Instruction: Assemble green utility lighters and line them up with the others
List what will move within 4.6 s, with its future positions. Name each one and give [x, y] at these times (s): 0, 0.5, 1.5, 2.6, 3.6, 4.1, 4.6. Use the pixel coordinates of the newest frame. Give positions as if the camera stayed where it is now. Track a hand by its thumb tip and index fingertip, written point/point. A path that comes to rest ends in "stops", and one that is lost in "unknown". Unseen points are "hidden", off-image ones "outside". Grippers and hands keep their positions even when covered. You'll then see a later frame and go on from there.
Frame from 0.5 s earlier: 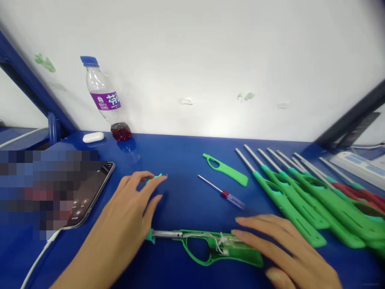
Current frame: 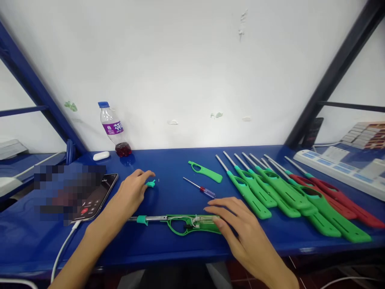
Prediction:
teal plastic trigger piece: [149, 184] [180, 228] [184, 223] [184, 226] [188, 226] stops
left hand: [145, 184]/[155, 180] [168, 221]/[180, 227] [176, 215]/[185, 219] [172, 224]/[185, 224] [168, 221]/[188, 223] [170, 222]/[185, 222] [176, 223]/[191, 223]
right hand: [217, 219]/[205, 214] [204, 235]/[201, 221] [206, 231]/[201, 223] [207, 229]/[201, 223] [205, 230]/[199, 229] stops

